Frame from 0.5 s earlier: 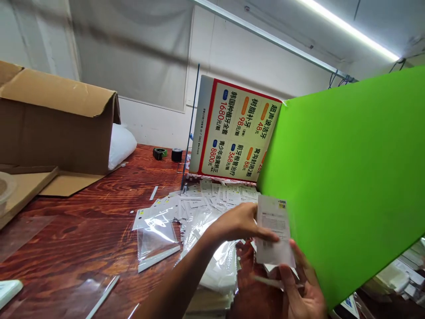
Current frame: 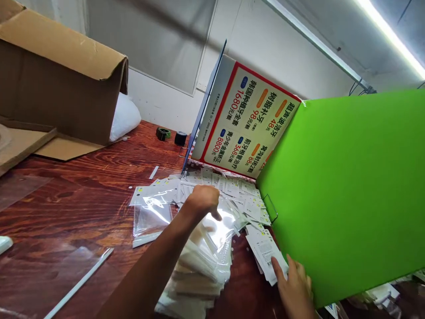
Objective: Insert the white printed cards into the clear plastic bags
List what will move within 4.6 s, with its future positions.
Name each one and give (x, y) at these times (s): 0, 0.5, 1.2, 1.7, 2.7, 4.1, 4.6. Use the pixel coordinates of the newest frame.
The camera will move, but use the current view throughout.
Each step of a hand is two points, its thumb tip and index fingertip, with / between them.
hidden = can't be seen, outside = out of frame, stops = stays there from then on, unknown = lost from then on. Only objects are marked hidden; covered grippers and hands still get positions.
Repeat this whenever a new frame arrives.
white printed card: (269, 255) (270, 254) (272, 252) (264, 256) (269, 251) (268, 258) (271, 231)
clear plastic bag: hidden (214, 237) (214, 229) (250, 172) (272, 185) (258, 190) (261, 193)
right hand: (272, 256)/(280, 256) (276, 265)/(290, 256) (283, 264)/(294, 265) (285, 266)/(285, 260) (296, 255)/(294, 250) (293, 261)/(288, 256) (289, 246)/(289, 244)

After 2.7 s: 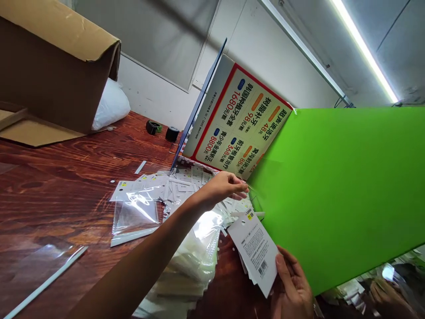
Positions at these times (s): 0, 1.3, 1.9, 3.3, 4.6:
white printed card: (256, 252) (254, 259) (259, 232) hidden hidden
clear plastic bag: (263, 186) (249, 191) (252, 194) hidden hidden
left hand: (251, 187)/(245, 191) (254, 198)/(245, 188) (255, 204)/(251, 196) unknown
right hand: (281, 255)/(279, 251) (278, 261)/(273, 257) (276, 246)/(275, 245) (258, 269)/(262, 257) (266, 260)/(271, 263)

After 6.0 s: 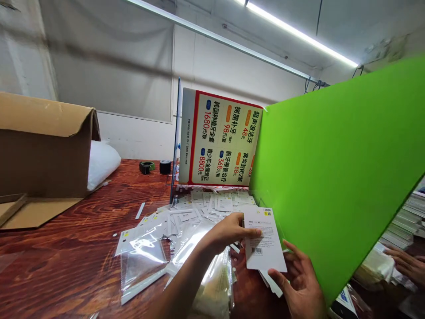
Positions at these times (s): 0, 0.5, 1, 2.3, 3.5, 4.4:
white printed card: hidden hidden (274, 263) (256, 275) (262, 248) (261, 237)
clear plastic bag: hidden hidden (206, 262) (242, 203) (250, 214) (261, 236)
left hand: (263, 235)/(261, 231) (260, 252)/(252, 251) (205, 248)/(198, 238) (244, 203)/(230, 206) (250, 206)/(244, 208) (259, 231)/(259, 227)
right hand: (272, 265)/(284, 243) (272, 242)/(275, 230) (278, 278)/(288, 273) (276, 272)/(279, 265) (278, 262)/(284, 258) (250, 270)/(276, 248)

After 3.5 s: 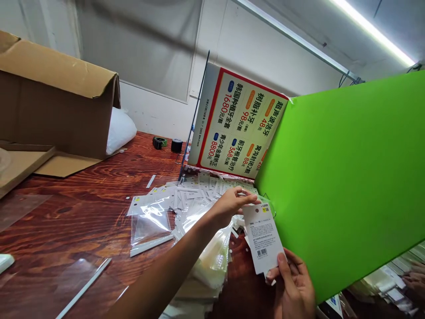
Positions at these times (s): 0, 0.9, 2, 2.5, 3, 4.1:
white printed card: (264, 237) (267, 227) hidden hidden hidden hidden
clear plastic bag: (259, 204) (267, 226) hidden hidden hidden hidden
white printed card: hidden hidden (267, 252) (271, 256) (275, 258) (260, 228)
clear plastic bag: hidden hidden (206, 243) (209, 237) (207, 224) (256, 212)
left hand: (260, 196)/(253, 197) (267, 221)/(266, 217) (210, 230)/(203, 218) (204, 223)/(201, 208) (202, 207)/(200, 200) (258, 204)/(250, 197)
right hand: (280, 254)/(284, 251) (250, 254)/(278, 240) (268, 248)/(276, 256) (272, 261)/(283, 259) (279, 257)/(288, 259) (272, 244)/(277, 237)

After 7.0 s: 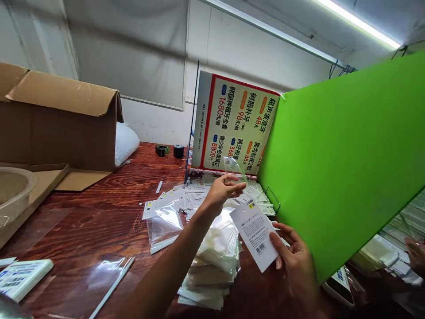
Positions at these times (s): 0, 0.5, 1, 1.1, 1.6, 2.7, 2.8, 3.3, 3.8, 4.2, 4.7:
white printed card: (256, 235) (260, 227) (257, 234) (257, 235) (261, 219) hidden hidden hidden hidden hidden hidden
clear plastic bag: (236, 174) (246, 185) (236, 179) (237, 179) (260, 213) hidden hidden hidden hidden hidden hidden
white printed card: hidden hidden hidden hidden hidden (278, 239) (278, 239) (279, 241) (280, 236) (273, 234) (252, 210)
clear plastic bag: hidden hidden hidden hidden hidden (221, 231) (221, 230) (217, 226) (226, 185) (232, 182) (238, 183)
left hand: (248, 185)/(238, 181) (252, 190)/(244, 186) (247, 185)/(238, 185) (249, 187)/(240, 186) (264, 205)/(257, 199) (219, 222)/(213, 206) (218, 220)/(212, 205) (214, 204)/(212, 201) (239, 189)/(229, 186) (244, 185)/(232, 183) (247, 183)/(236, 183)

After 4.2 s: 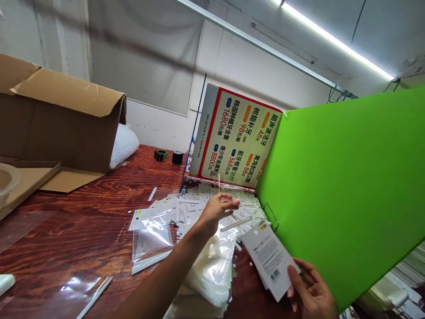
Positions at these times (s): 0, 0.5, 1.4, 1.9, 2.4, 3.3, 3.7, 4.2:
white printed card: (270, 259) (250, 230) (224, 183) hidden hidden hidden hidden hidden
clear plastic bag: (230, 197) (236, 199) (223, 183) hidden hidden hidden hidden hidden
white printed card: hidden hidden hidden (277, 231) (281, 262) outside outside outside
clear plastic bag: hidden hidden hidden (213, 238) (222, 245) (219, 254) (224, 255) (229, 300)
left hand: (243, 202)/(230, 198) (246, 200)/(235, 198) (213, 194)/(212, 198) (214, 205)/(212, 210) (214, 241)/(194, 225) (223, 251)/(203, 243) (226, 265)/(204, 257) outside/(227, 318)
right hand: (288, 266)/(290, 261) (264, 229)/(267, 228) (228, 188)/(232, 184) (269, 192)/(266, 194) (277, 268)/(283, 266) outside outside outside

